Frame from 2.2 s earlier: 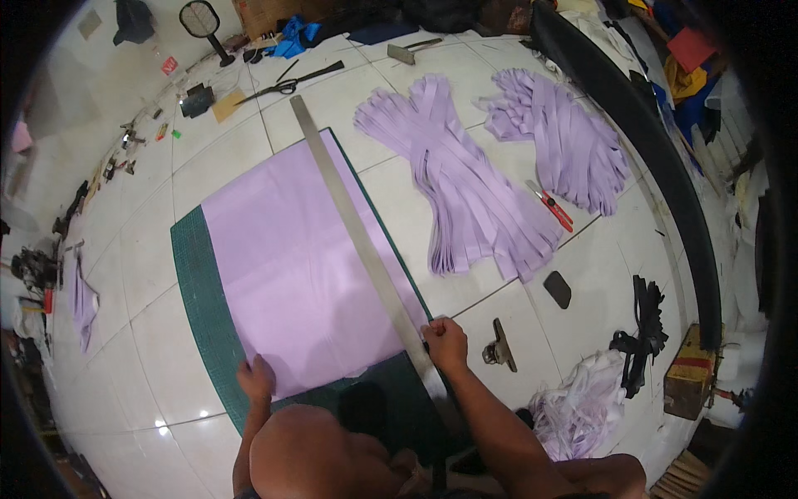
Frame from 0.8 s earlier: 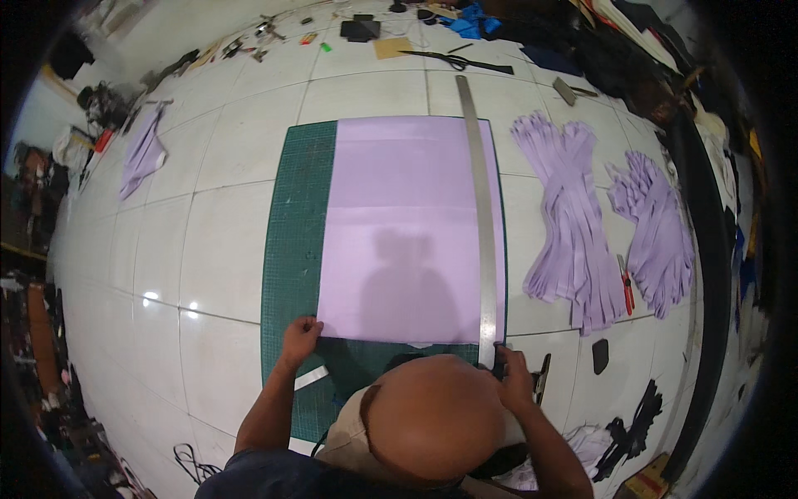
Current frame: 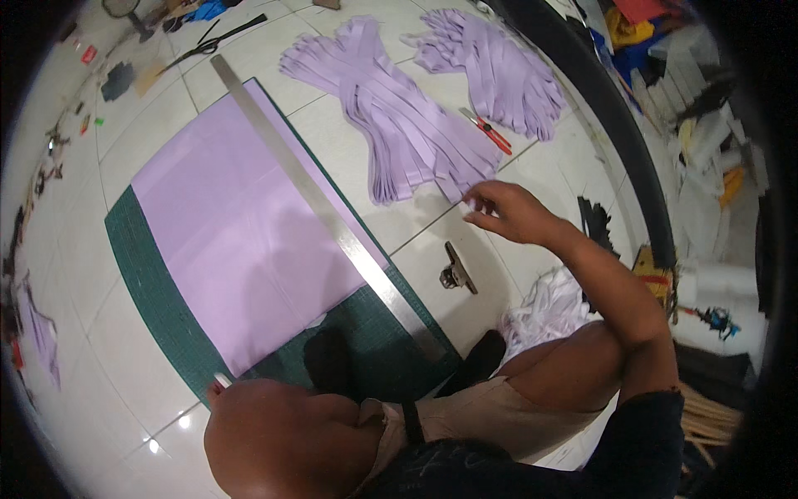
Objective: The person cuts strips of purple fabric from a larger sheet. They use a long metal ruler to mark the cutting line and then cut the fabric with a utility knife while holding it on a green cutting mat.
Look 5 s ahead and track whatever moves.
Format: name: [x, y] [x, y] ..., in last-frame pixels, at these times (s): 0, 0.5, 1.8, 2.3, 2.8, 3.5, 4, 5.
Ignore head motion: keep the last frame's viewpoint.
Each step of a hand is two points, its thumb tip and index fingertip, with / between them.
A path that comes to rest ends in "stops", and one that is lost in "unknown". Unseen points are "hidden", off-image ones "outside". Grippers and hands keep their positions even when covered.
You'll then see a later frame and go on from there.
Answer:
long metal ruler: [325, 210] [325, 210] [307, 182] [299, 183] [294, 189] [298, 166] stops
small white measuring strip: [223, 380] [385, 189] [412, 290] [417, 291] [357, 149] [325, 102] [284, 80] [278, 80]
left hand: [230, 356]/[220, 354] [400, 207]/[385, 185] [291, 124]/[269, 98] [276, 116]/[262, 96] [251, 112]/[238, 100] [255, 110]/[248, 99] stops
right hand: [473, 222]/[472, 202] [382, 238]/[388, 203] [394, 308]/[415, 288] [404, 304]/[414, 292] [363, 172]/[373, 160] [324, 87]/[324, 96] [290, 86]/[301, 80] [281, 78]/[302, 74]

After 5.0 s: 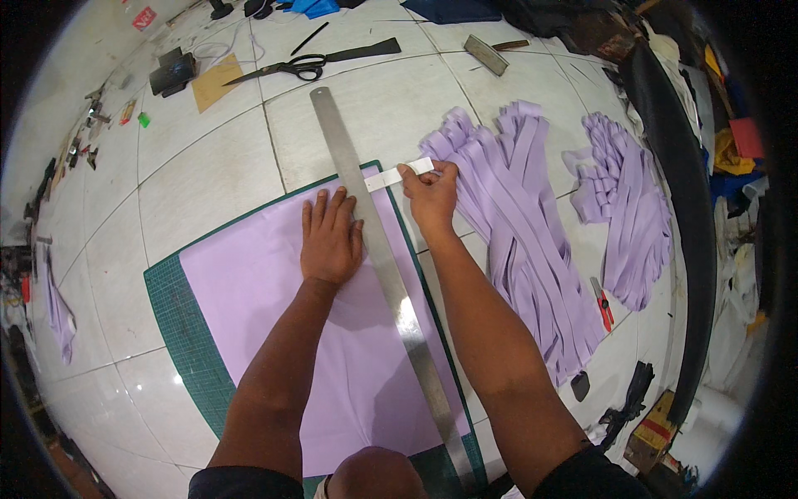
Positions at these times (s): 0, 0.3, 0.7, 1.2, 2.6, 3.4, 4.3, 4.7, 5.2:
small white measuring strip: [398, 175] [405, 186] [496, 421] [483, 421] [491, 429] stops
red utility knife: [603, 307] [603, 307] [603, 307] [603, 307] [603, 307] [610, 307] [428, 337] [426, 338] [465, 450]
left hand: [357, 223]/[352, 198] [357, 224]/[351, 199] [362, 211]/[349, 182] [343, 229]/[341, 169] [360, 247]/[355, 215] [386, 317]/[367, 241] [405, 355]/[384, 272] [407, 357]/[384, 273] [396, 354]/[381, 271]
right hand: [401, 167]/[429, 166] [414, 175]/[436, 170] [503, 415]/[517, 402] [491, 417]/[504, 404] [547, 413]/[555, 407] [602, 309]/[609, 296] [426, 354]/[434, 343] [425, 359]/[434, 348] [463, 460]/[471, 456]

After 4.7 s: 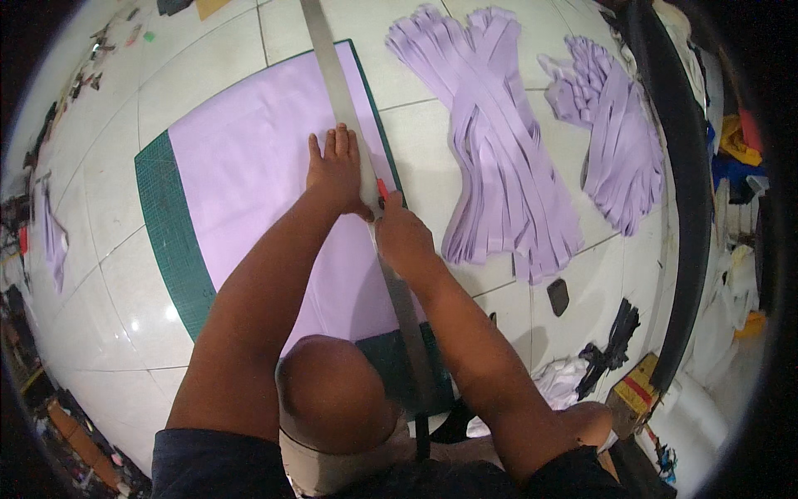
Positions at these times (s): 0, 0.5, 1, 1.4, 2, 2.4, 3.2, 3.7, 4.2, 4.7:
red utility knife: [383, 191] [426, 341] [421, 276] [384, 186] [410, 281] [438, 359] [451, 281] [378, 111] [343, 62] [377, 166]
left hand: [367, 221]/[348, 132] [356, 217]/[345, 131] [361, 219]/[347, 131] [366, 216]/[348, 130] [359, 219]/[348, 132] [360, 217]/[348, 130] [355, 178]/[344, 100] [343, 144]/[328, 68] stops
right hand: [383, 220]/[394, 212] [425, 357]/[434, 356] [419, 302]/[430, 296] [384, 214]/[394, 206] [412, 309]/[422, 302] [440, 378]/[451, 374] [435, 294]/[448, 288] [383, 138]/[394, 131] [348, 81]/[359, 78] [386, 198]/[392, 188]

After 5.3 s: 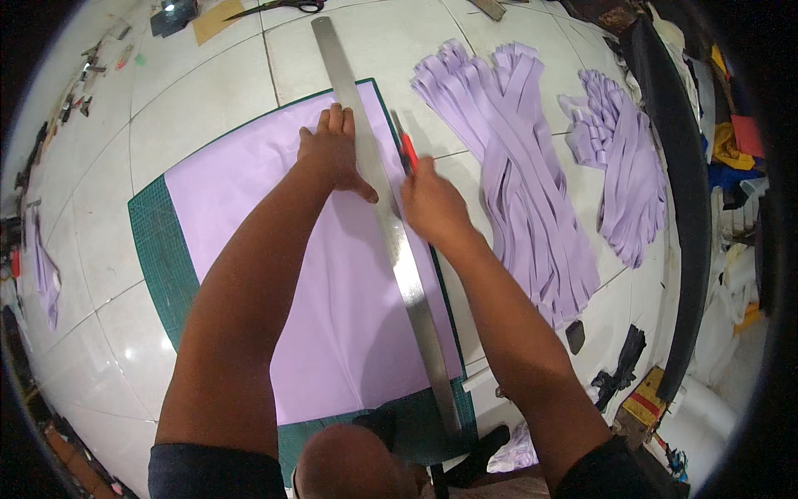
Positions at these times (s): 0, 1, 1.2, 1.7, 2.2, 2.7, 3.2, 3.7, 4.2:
long metal ruler: [393, 237] [393, 237] [393, 237] [393, 237] [393, 237] [393, 237] [393, 237] [387, 263] [395, 264]
red utility knife: [409, 151] [422, 297] [454, 382] [446, 295] [469, 368] [472, 252] [477, 350] [442, 391] [439, 400]
single purple fabric strip: hidden hidden hidden [403, 220] [403, 231] [495, 225] [444, 241] stops
left hand: [365, 201]/[343, 110] [352, 197]/[336, 109] [358, 197]/[341, 108] [356, 196]/[337, 107] [357, 98]/[340, 78] [512, 71]/[511, 53] [404, 77]/[389, 68] [350, 125]/[329, 98] [335, 128]/[319, 101]
right hand: [406, 185]/[420, 175] [426, 327]/[437, 316] [455, 400]/[465, 395] [436, 315]/[454, 310] [457, 380]/[469, 373] [429, 271]/[467, 247] [452, 361]/[478, 355] [430, 410]/[455, 397] [426, 411]/[442, 403]

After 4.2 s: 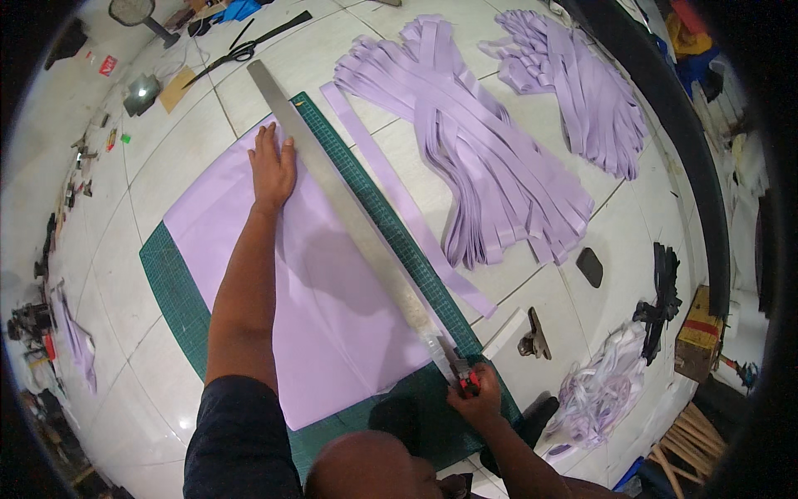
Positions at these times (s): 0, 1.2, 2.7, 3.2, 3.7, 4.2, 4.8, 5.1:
red utility knife: [461, 375] [556, 252] [518, 309] [505, 327] [525, 360] [491, 420] [532, 368] [528, 307]
left hand: [288, 142]/[271, 126] [277, 356]/[252, 333] [141, 305]/[129, 273] [205, 242]/[205, 210] [247, 220]/[253, 181] [286, 216]/[291, 175] [235, 184]/[237, 147] [256, 188]/[262, 149]
right hand: [449, 390]/[466, 379] [548, 269]/[558, 245] [507, 318]/[518, 307] [493, 338]/[508, 323] [508, 380]/[528, 371] [475, 435]/[498, 431] [514, 374]/[527, 373] [519, 320]/[535, 322]

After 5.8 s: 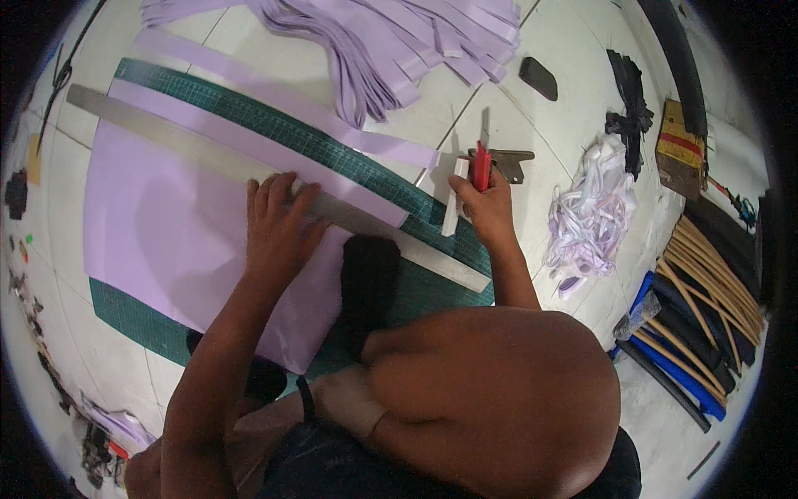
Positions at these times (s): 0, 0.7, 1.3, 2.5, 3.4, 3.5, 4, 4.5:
long metal ruler: [268, 178] [274, 177] [270, 174] [218, 131] [224, 131] [225, 132] [249, 153] [249, 153]
small white measuring strip: [455, 197] [416, 202] [412, 199] [118, 69] [118, 69] [117, 70] [99, 67] [417, 180]
red utility knife: [481, 160] [457, 162] [454, 161] [167, 9] [165, 14] [163, 15] outside [483, 159]
left hand: [321, 222]/[315, 186] [323, 216]/[311, 183] [326, 215]/[310, 179] [162, 141]/[120, 116] [161, 139]/[122, 113] [162, 140]/[121, 113] [162, 138]/[119, 108] [148, 132]/[116, 105]
right hand: [452, 180]/[465, 164] [423, 177]/[435, 162] [421, 177]/[435, 160] [151, 39]/[167, 24] [149, 42]/[164, 27] [147, 44]/[163, 29] [153, 22]/[176, 5] [459, 165]/[468, 149]

